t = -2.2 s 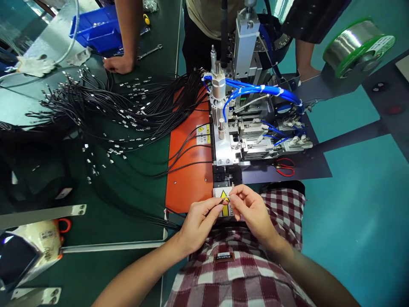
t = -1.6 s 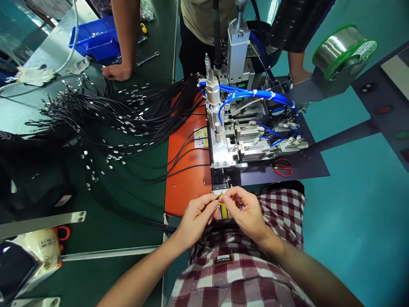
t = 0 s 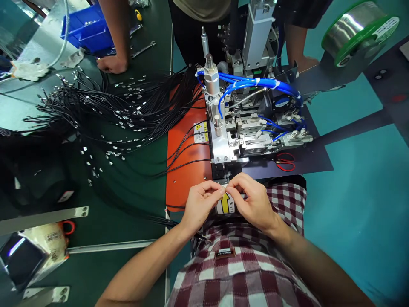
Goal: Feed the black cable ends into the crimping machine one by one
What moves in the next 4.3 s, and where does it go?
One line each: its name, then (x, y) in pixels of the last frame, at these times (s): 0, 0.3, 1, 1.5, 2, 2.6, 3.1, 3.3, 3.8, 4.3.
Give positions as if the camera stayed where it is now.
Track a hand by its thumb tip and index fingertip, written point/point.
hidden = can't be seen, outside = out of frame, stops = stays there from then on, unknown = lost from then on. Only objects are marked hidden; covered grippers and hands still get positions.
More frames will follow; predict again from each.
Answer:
black cable with stripped wire end: (175, 206) (175, 203) (178, 195) (181, 182) stops
left hand: (226, 189)/(224, 194) (228, 192)/(222, 197) (227, 186)/(227, 183) (219, 180)/(228, 174) (218, 180)/(225, 174) stops
right hand: (229, 187)/(229, 193) (230, 190)/(233, 197) (232, 178)/(235, 185) (231, 169)/(234, 176) stops

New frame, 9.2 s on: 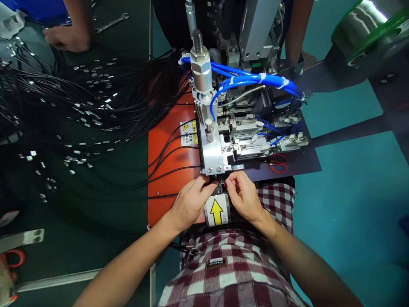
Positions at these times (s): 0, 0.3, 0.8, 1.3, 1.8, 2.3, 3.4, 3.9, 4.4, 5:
black cable with stripped wire end: (164, 196) (164, 196) (162, 198) (162, 197) (163, 198) (163, 200) (161, 205) (159, 198) (161, 180) (161, 180)
left hand: (209, 191)/(217, 184) (210, 191)/(218, 183) (210, 190)/(217, 183) (210, 190)/(217, 184) (210, 190)/(217, 183) (209, 195)/(217, 184) (204, 195)/(214, 184) (196, 205)/(202, 188) (189, 206)/(197, 202) (152, 245)/(163, 234)
right hand: (229, 181)/(228, 185) (228, 181)/(228, 184) (224, 181)/(222, 181) (226, 178)/(227, 184) (226, 187)/(225, 190) (228, 180)/(227, 184) (225, 177)/(227, 184) (237, 176)/(230, 181) (254, 186)/(249, 188) (246, 195)/(244, 199)

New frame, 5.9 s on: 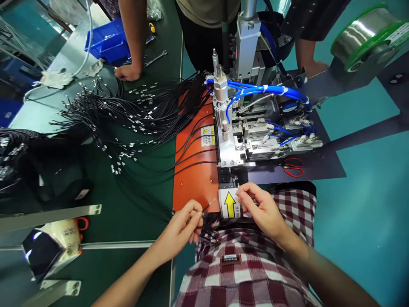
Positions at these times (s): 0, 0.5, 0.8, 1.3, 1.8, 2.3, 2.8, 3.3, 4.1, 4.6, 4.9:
black cable with stripped wire end: (202, 211) (182, 199) stops
left hand: (201, 214)/(201, 219) (218, 201)/(221, 204) (227, 192)/(233, 195) (226, 188)/(231, 193) (229, 190)/(232, 188) (230, 186)/(228, 192) (230, 190)/(228, 194) (234, 200)/(231, 202) (229, 188)/(227, 192) (230, 189)/(228, 193) (232, 191)/(230, 193)
right hand: (240, 192)/(238, 198) (238, 190)/(237, 195) (240, 184)/(239, 190) (236, 181)/(237, 188) (234, 189)/(235, 196) (234, 188)/(235, 194) (233, 187)/(236, 193) (232, 192)/(234, 198) (231, 189)/(234, 193) stops

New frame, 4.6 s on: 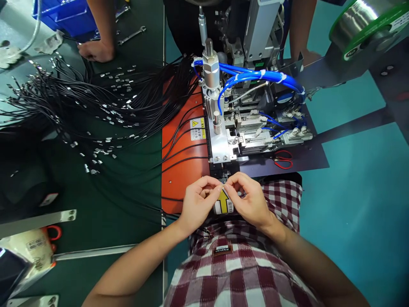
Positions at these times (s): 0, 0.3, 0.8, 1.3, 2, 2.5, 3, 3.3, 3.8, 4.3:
black cable with stripped wire end: (172, 199) (173, 198) (174, 190) (174, 194) (172, 196) (173, 196) (173, 197) (173, 191) (175, 181) (175, 182)
left hand: (223, 187)/(221, 190) (226, 188)/(223, 190) (220, 183)/(223, 183) (228, 182)/(227, 184) (226, 184)/(224, 186) (226, 182)/(222, 185) (226, 184)/(223, 186) (222, 183)/(223, 180) (216, 178)/(223, 175) (217, 177)/(223, 174)
right hand: (225, 186)/(228, 190) (227, 186)/(229, 191) (233, 176)/(236, 181) (231, 184)/(231, 186) (226, 183)/(229, 186) (225, 184)/(228, 186) (227, 183)/(229, 187) (232, 177)/(235, 181) (231, 169)/(232, 174) (230, 171)/(232, 174)

